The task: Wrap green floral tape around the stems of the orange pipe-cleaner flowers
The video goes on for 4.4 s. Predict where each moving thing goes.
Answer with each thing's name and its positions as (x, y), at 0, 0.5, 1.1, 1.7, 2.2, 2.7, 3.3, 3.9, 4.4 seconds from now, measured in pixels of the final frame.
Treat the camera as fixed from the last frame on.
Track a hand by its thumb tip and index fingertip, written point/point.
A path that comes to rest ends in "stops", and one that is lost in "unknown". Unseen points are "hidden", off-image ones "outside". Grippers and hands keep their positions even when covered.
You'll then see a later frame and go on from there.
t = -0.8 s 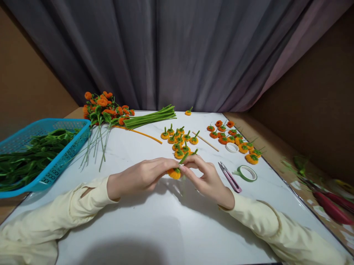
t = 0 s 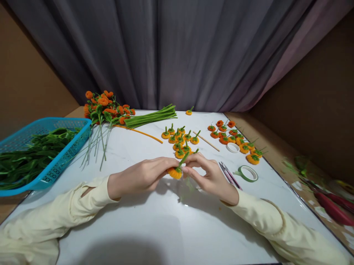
orange pipe-cleaner flower: (176, 172) (176, 171) (175, 172) (175, 172) (175, 173) (175, 178) (176, 180) stops
strip of green floral tape: (187, 187) (188, 187) (186, 186) (185, 186) (185, 189) (189, 188) (184, 193) stops
left hand: (165, 172)/(181, 169) (167, 173)/(182, 167) (168, 173)/(182, 168) (168, 172)/(179, 167) (173, 173)/(179, 168) (171, 181)/(183, 175) stops
right hand: (183, 167)/(183, 167) (182, 167)/(184, 168) (181, 168)/(183, 171) (182, 169)/(183, 171) (181, 170)/(183, 170) (182, 171)/(182, 172) (182, 173)/(183, 177) stops

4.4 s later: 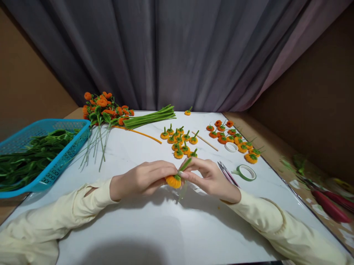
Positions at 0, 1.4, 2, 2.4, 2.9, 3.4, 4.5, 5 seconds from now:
orange pipe-cleaner flower: (174, 180) (171, 177) (172, 179) (171, 181) (169, 185) (169, 183) (165, 193) (165, 186)
strip of green floral tape: (182, 191) (184, 188) (191, 206) (181, 189) (177, 183) (177, 179) (175, 191) (179, 199)
left hand: (168, 181)/(181, 175) (172, 179)/(174, 174) (179, 184)/(179, 180) (178, 183)/(177, 182) (177, 180)/(175, 182) (178, 173)/(176, 184) (170, 190)/(173, 192) (175, 178)/(173, 183)
right hand: (180, 174)/(180, 177) (187, 180)/(181, 185) (180, 186)/(188, 186) (182, 184)/(186, 190) (184, 190)/(182, 187) (186, 190)/(180, 185) (182, 185)/(177, 190) (181, 190)/(176, 190)

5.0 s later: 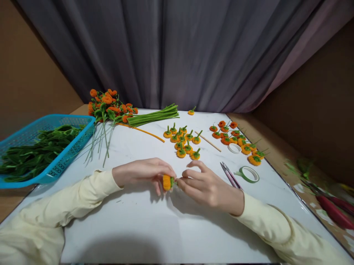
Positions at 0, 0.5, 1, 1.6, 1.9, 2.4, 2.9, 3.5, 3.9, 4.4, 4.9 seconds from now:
orange pipe-cleaner flower: (168, 183) (167, 187) (164, 195) (169, 198) (168, 203) (167, 200) (166, 196) (169, 185) (171, 183) (176, 177) (176, 183)
strip of green floral tape: (182, 196) (186, 204) (177, 190) (186, 216) (186, 217) (184, 215) (178, 193) (182, 210) (183, 184) (189, 201) (191, 209)
left hand: (178, 176)/(176, 181) (176, 191)/(175, 192) (173, 192)/(174, 192) (176, 193)/(178, 195) (176, 194)/(175, 199) (172, 192)/(175, 199) (175, 190)/(175, 195) (177, 191)/(176, 183) (180, 171)/(179, 183) (180, 187)/(182, 177) (173, 181)/(183, 181)
right hand: (184, 188)/(178, 188) (177, 192)/(177, 194) (185, 191)/(179, 193) (178, 194)/(178, 199) (178, 196)/(177, 200) (178, 195)/(177, 200) (185, 192)/(178, 196) (179, 186)/(181, 191) (183, 182)/(183, 184) (184, 183)/(187, 183) (184, 185)/(184, 186)

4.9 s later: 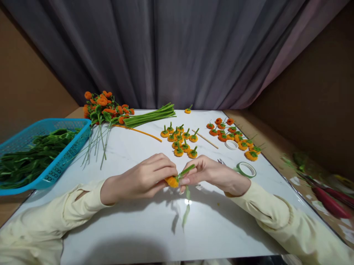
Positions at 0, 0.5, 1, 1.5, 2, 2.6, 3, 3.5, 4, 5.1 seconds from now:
orange pipe-cleaner flower: (173, 181) (173, 176) (173, 176) (173, 176) (171, 175) (171, 172) (174, 181) (165, 166) (165, 162) (165, 162)
strip of green floral tape: (187, 206) (188, 201) (189, 205) (194, 201) (192, 204) (202, 208) (201, 208) (194, 202) (189, 199) (186, 203)
left hand: (170, 179)/(179, 179) (168, 172)/(178, 172) (168, 173)/(177, 172) (173, 176)/(180, 178) (179, 186)/(175, 181) (177, 178)/(175, 178) (170, 179)/(178, 179) (166, 169)/(167, 166) (174, 177)/(177, 183) (168, 183)/(169, 187)
right hand: (180, 183)/(180, 184) (179, 181)/(178, 178) (176, 175)/(178, 182) (178, 178)/(180, 181) (178, 184)/(181, 180) (181, 177)/(179, 178) (180, 180)/(179, 178) (177, 177)/(178, 179) (175, 177)/(175, 182) (173, 185)/(173, 188)

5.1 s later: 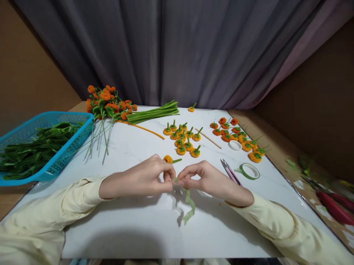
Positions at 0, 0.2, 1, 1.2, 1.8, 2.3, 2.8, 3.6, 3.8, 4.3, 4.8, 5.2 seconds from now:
orange pipe-cleaner flower: (169, 160) (169, 160) (168, 161) (169, 162) (176, 166) (174, 166) (175, 170) (178, 174) stops
strip of green floral tape: (190, 202) (190, 202) (182, 187) (186, 185) (190, 186) (191, 191) (189, 187) (190, 186) (190, 186) (186, 188) (184, 191) (184, 191)
left hand: (171, 181)/(172, 185) (171, 182)/(172, 186) (171, 169)/(172, 161) (172, 165)/(171, 165) (170, 169)/(177, 169) (169, 171)/(180, 172) (171, 173)/(182, 175) (174, 176)/(184, 172) (174, 176)/(184, 172) (175, 177)/(184, 174) (181, 177)/(182, 175) (183, 174)/(181, 175)
right hand: (177, 183)/(176, 186) (177, 183)/(175, 186) (180, 168)/(179, 171) (182, 166)/(180, 166) (182, 166)/(180, 168) (183, 168)/(182, 173) (186, 171)/(184, 171) (186, 171)/(184, 173) (186, 171)/(184, 173) (186, 172)/(185, 174) (186, 175)/(186, 173) (187, 176)/(186, 175)

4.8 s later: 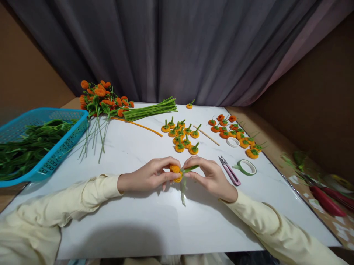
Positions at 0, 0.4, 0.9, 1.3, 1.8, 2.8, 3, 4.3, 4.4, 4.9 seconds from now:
strip of green floral tape: (183, 189) (183, 189) (182, 193) (183, 195) (182, 190) (179, 188) (181, 195) (178, 182) (174, 184) hidden
left hand: (179, 175)/(180, 174) (181, 173)/(180, 173) (182, 179)/(182, 172) (184, 175)/(182, 177) (183, 174)/(179, 177) (182, 169)/(179, 172) stops
right hand: (185, 174)/(184, 171) (186, 174)/(185, 174) (183, 175)/(184, 174) (185, 178)/(184, 177) (190, 180)/(181, 179) (182, 172)/(182, 171) (182, 170)/(182, 170) (188, 180)/(180, 176) (190, 176)/(181, 176) (188, 180)/(180, 177)

